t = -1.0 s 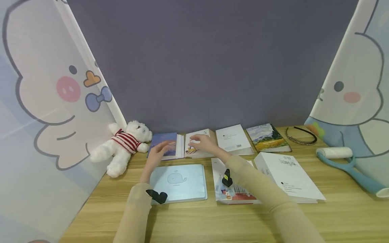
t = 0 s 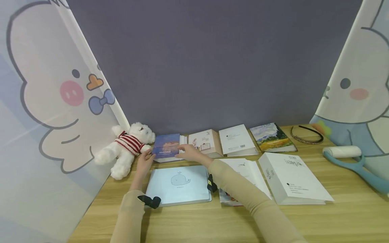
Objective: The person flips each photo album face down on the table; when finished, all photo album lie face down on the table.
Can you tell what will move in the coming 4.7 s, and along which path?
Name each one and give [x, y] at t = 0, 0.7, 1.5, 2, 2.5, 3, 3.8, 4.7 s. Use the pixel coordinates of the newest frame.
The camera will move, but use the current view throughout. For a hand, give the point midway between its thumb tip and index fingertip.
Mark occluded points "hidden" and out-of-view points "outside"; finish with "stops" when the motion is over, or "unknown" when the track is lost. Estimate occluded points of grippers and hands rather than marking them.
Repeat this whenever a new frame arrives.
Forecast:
purple photo album: [168, 147] [169, 146] [165, 142] [162, 140] [162, 138] [162, 139] [165, 139] [171, 141]
left hand: [150, 153] [150, 157] [143, 145] [143, 143] [147, 141] [148, 141] [154, 141] [161, 147]
right hand: [173, 154] [175, 159] [167, 160] [162, 155] [158, 151] [159, 149] [165, 142] [172, 139]

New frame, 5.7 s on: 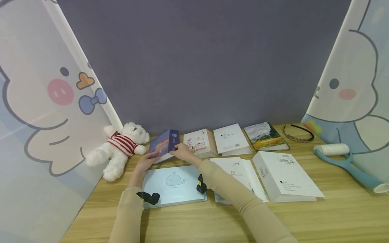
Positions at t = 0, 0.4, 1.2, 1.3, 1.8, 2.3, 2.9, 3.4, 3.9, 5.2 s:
large white photo album: [287, 176] [287, 176] [287, 176] [287, 176] [287, 176] [287, 176] [287, 176] [287, 176] [287, 176] [279, 170]
left hand: [155, 157] [157, 156] [154, 153] [154, 153] [169, 146] [197, 144] [224, 150] [251, 159] [265, 171] [259, 165]
right hand: [170, 151] [169, 154] [169, 154] [169, 153] [186, 141] [212, 142] [241, 155] [263, 160] [278, 177] [285, 177]

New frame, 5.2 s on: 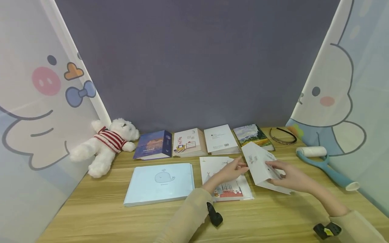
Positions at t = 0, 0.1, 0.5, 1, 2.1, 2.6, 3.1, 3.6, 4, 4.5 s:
large white photo album: [266, 168] [265, 168] [263, 166] [264, 164] [274, 163] [276, 163] [276, 165] [278, 167] [275, 171] [275, 170]
left hand: [247, 163] [248, 164] [251, 166] [260, 164] [274, 168] [276, 177] [271, 179] [270, 182] stops
right hand: [271, 175] [271, 174] [269, 171] [271, 159] [286, 152] [290, 153] [294, 154] [296, 160] [294, 167] [294, 165]

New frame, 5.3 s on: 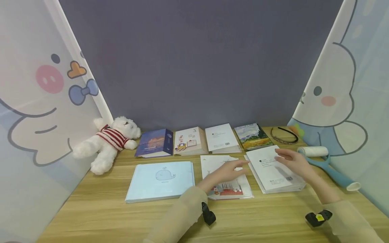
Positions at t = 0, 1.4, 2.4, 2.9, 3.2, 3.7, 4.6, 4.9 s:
photo album with tent illustration: [225, 177] [225, 177] [224, 175] [222, 170] [220, 170] [217, 167] [216, 163] [216, 164]
left hand: [251, 168] [206, 169] [205, 168] [204, 159] [202, 157] [201, 155] [209, 152] [208, 152]
right hand: [279, 155] [235, 173] [233, 173] [230, 170] [225, 169] [220, 166] [218, 153] [219, 155]

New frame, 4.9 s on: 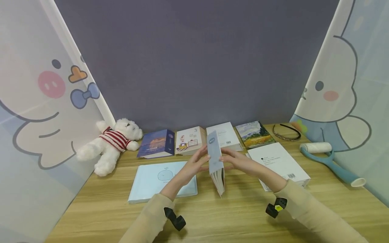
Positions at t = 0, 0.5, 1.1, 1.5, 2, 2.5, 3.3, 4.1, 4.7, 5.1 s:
photo album with tent illustration: [216, 163] [219, 165] [227, 166] [229, 171] stops
left hand: [209, 152] [210, 155] [218, 164] [218, 172] [213, 173] [213, 170] [213, 169] [184, 162] [148, 163] [135, 167]
right hand: [219, 154] [222, 154] [231, 153] [238, 160] [238, 166] [238, 168] [238, 166] [203, 160] [174, 164] [158, 175]

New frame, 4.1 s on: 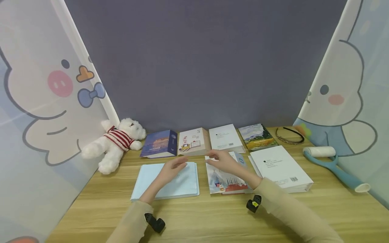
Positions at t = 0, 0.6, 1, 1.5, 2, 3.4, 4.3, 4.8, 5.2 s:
light blue whale photo album: [167, 180] [167, 180] [167, 180] [167, 180] [166, 180] [167, 179] [176, 178] [176, 168] [171, 159]
left hand: [186, 162] [151, 162] [137, 166] [139, 172] [138, 169] [137, 156] [147, 156] [159, 160] [157, 158]
right hand: [205, 160] [176, 164] [160, 174] [147, 183] [145, 183] [138, 167] [155, 153] [160, 146] [165, 135]

